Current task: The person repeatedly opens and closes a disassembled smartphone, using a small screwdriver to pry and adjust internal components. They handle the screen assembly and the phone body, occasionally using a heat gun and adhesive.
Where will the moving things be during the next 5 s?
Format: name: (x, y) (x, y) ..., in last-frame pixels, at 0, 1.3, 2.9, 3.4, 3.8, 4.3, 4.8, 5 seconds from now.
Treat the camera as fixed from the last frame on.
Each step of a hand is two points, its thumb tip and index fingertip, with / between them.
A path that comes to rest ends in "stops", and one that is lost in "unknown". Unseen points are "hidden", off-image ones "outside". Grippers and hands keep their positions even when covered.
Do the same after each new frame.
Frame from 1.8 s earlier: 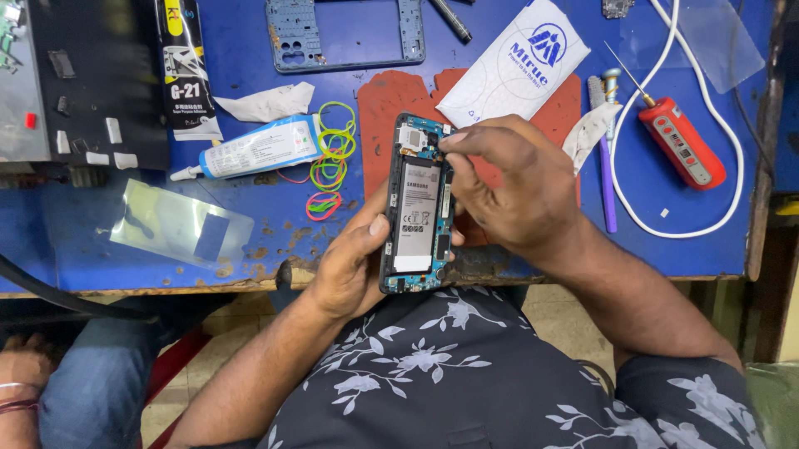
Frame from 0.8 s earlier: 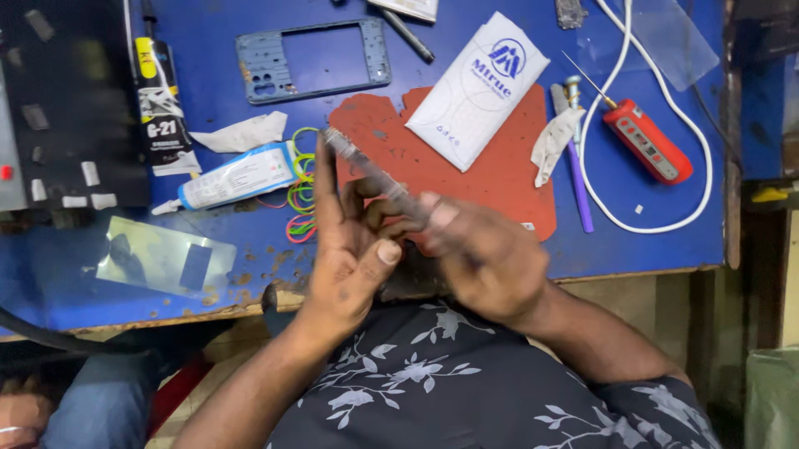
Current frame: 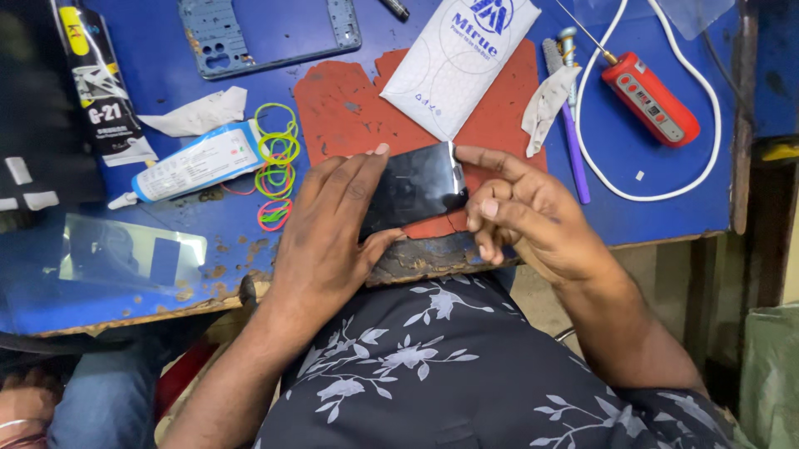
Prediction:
opened smartphone body: (406, 193) (375, 203) stops
old black phone screen: (406, 187) (342, 204) hidden (194, 54) stops
replacement screen with purple logo: hidden hidden hidden hidden hidden (370, 133) (395, 193) (368, 253)
white Mtrue sleeve: (459, 56) (459, 56) (421, 72) outside (465, 163) (547, 11) (510, 60) (510, 60)
left hand: (400, 241)/(381, 147) (365, 257)/(313, 156) unknown
right hand: (490, 203)/(463, 157) (476, 242)/(430, 194) (495, 77)/(401, 18) (506, 3)/outside (436, 260)/(419, 100) (550, 49)/outside (431, 138)/(431, 104) (395, 174)/(369, 184)

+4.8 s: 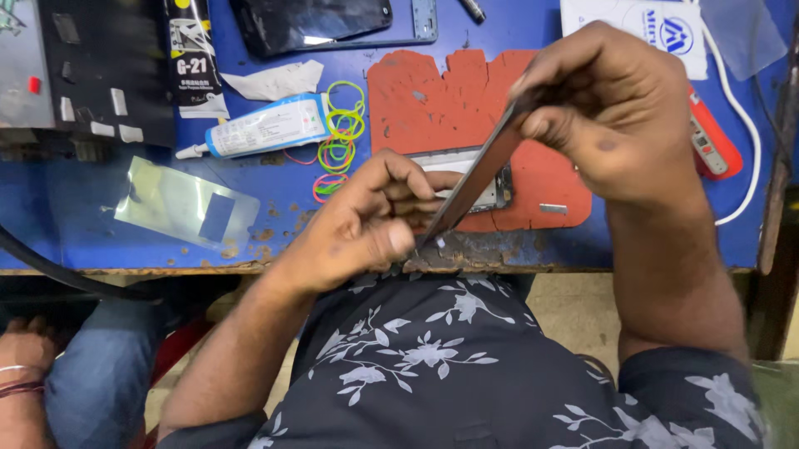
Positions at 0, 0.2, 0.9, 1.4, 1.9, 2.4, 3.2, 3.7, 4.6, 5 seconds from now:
replacement screen with purple logo: (477, 168) (441, 223) (392, 239) (373, 256) (381, 253) (382, 249) (383, 245) (356, 247) (385, 251) (384, 250)
left hand: (402, 238)/(424, 194) (421, 288)/(437, 171) (393, 256)/(377, 179) (392, 261)/(369, 180) (398, 249)/(371, 175) (398, 243)/(372, 172) (396, 240)/(372, 172) (393, 244)/(356, 167) (392, 242)/(375, 179) (394, 242)/(373, 176)
right hand: (518, 121)/(527, 88) (478, 151)/(460, 155) (418, 257)/(405, 237) (416, 271)/(400, 240) (411, 264)/(400, 228) (409, 266)/(399, 225) (409, 271)/(400, 228) (422, 271)/(402, 232) (420, 273)/(403, 238) (413, 270)/(402, 231)

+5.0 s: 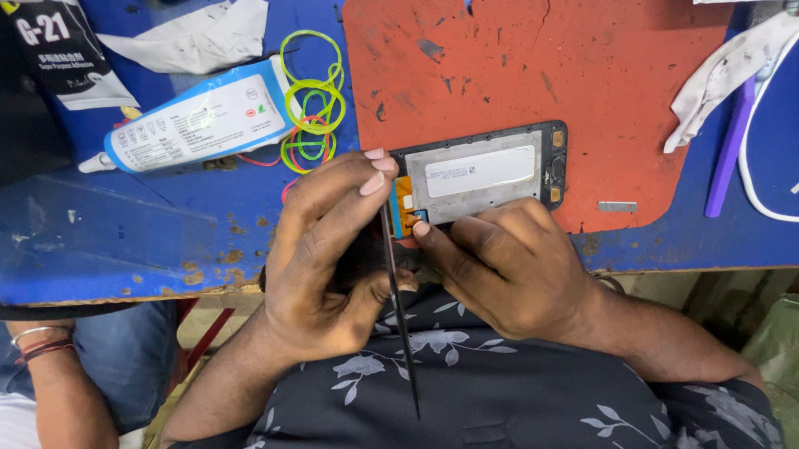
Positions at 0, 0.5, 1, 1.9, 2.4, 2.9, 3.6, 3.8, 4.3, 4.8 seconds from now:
opened smartphone body: (473, 175) (473, 175) (473, 175) (473, 175) (473, 175) (512, 219) (413, 231) (427, 236) (413, 216) (401, 189)
replacement screen with purple logo: (399, 299) (399, 300) (406, 297) (500, 212) (483, 199) (516, 216) hidden hidden hidden hidden
left hand: (413, 272)/(379, 182) (414, 274)/(379, 180) (415, 267)/(382, 181) (429, 266)/(447, 177) (431, 248)/(471, 153) (445, 263)/(512, 229) (434, 256)/(455, 167) (454, 259)/(477, 215) (442, 244)/(455, 161) (426, 255)/(402, 85)
right hand: (435, 269)/(421, 229) (433, 268)/(421, 226) (430, 271)/(425, 222) (629, 208)/(620, 192) (635, 186)/(641, 171) (566, 225)/(590, 141) (502, 292)/(462, 299) (511, 254)/(485, 259) (481, 245)/(462, 224) outside

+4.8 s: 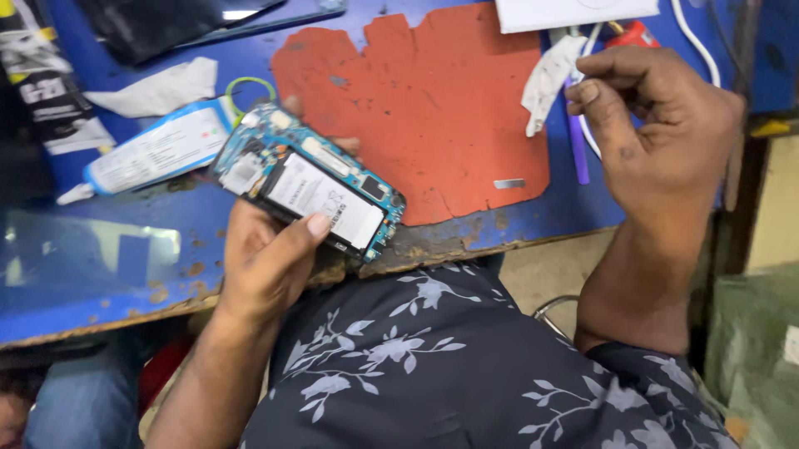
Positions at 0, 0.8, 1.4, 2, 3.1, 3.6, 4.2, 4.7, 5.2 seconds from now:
opened smartphone body: (310, 182) (330, 192) (323, 186) (306, 186) (294, 186) (319, 151) (322, 176) (316, 178) (338, 136)
small screwdriver with orange band: (576, 69) (569, 16) (638, 46) (439, 266) (396, 289) (465, 247) (425, 292) (415, 305) (484, 245)
crumpled white tissue: (552, 80) (552, 80) (576, 79) (553, 89) stops
left hand: (326, 217)/(296, 107) (361, 253)/(299, 118) (356, 257)/(297, 115) (377, 224)/(253, 144) (378, 205)/(232, 132) (398, 196)/(260, 97) (395, 200)/(271, 133) (387, 197)/(261, 125) (397, 191)/(250, 98)
right hand: (595, 89)/(590, 76) (574, 53)/(585, 15) (636, 67)/(657, 48) (426, 269)/(436, 256) (384, 296)/(391, 287) (443, 245)/(468, 237) (400, 270)/(398, 278) (386, 277)/(399, 292) (448, 237)/(486, 217)

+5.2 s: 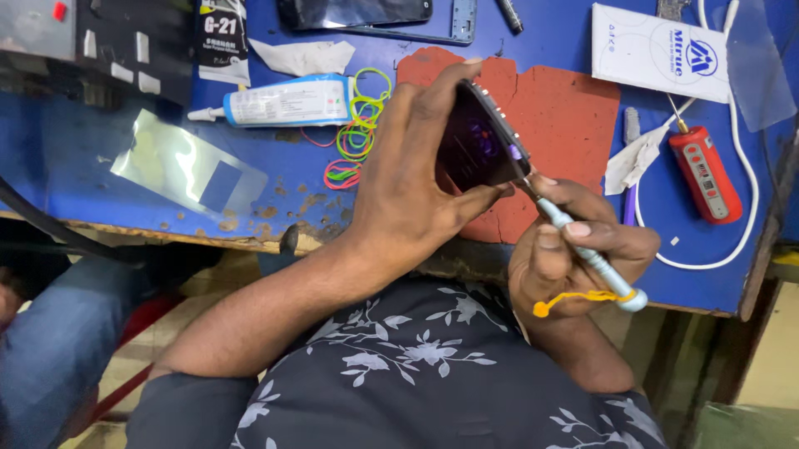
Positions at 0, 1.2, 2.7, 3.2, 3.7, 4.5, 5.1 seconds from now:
opened smartphone body: (497, 125) (510, 117) (464, 104) (476, 98) (455, 168) (471, 206) (491, 176)
replacement screen with purple logo: (477, 140) (483, 132) (463, 102) (476, 94) hidden hidden (490, 172)
small screwdriver with orange band: (578, 243) (583, 228) (681, 144) (584, 161) (592, 144) stops
left hand: (505, 190)/(465, 72) (503, 190)/(472, 62) (492, 159)/(433, 29) (490, 156)/(433, 17) (441, 218)/(479, 99) (452, 233)/(490, 164) (473, 215)/(432, 87)
right hand: (547, 231)/(581, 224) (556, 215)/(596, 213) (633, 146)/(666, 129) (582, 177)/(604, 153) (521, 187)/(532, 180) (504, 168)/(547, 157) (547, 181)/(543, 150)

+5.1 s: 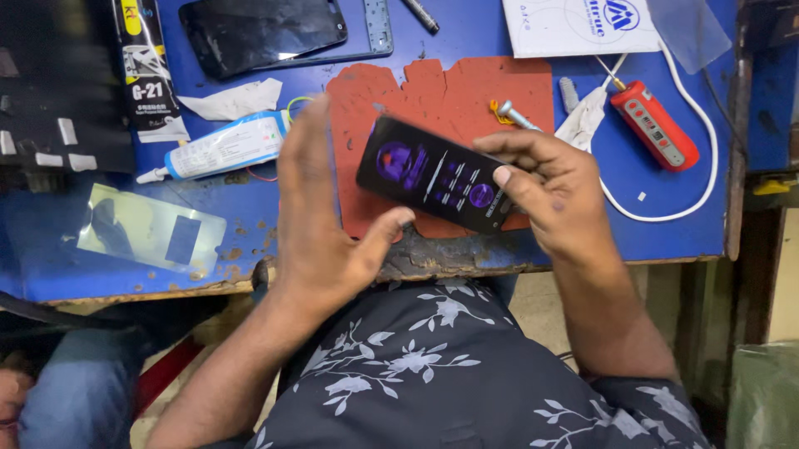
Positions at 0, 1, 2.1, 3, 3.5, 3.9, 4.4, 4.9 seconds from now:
replacement screen with purple logo: (439, 175) (436, 184) (386, 213) (382, 213) (379, 214) (383, 215) (380, 212) (377, 214)
left hand: (414, 229)/(338, 114) (425, 234)/(437, 142) (397, 255)/(362, 166) (395, 254)/(358, 165) (393, 253)/(356, 165) (392, 254)/(355, 167) (395, 252)/(358, 159) (386, 249)/(353, 167)
right hand: (498, 173)/(487, 143) (513, 179)/(511, 135) (394, 250)/(403, 231) (375, 250)/(399, 208) (402, 252)/(392, 231) (393, 254)/(399, 232) (391, 240)/(407, 221) (427, 240)/(404, 212)

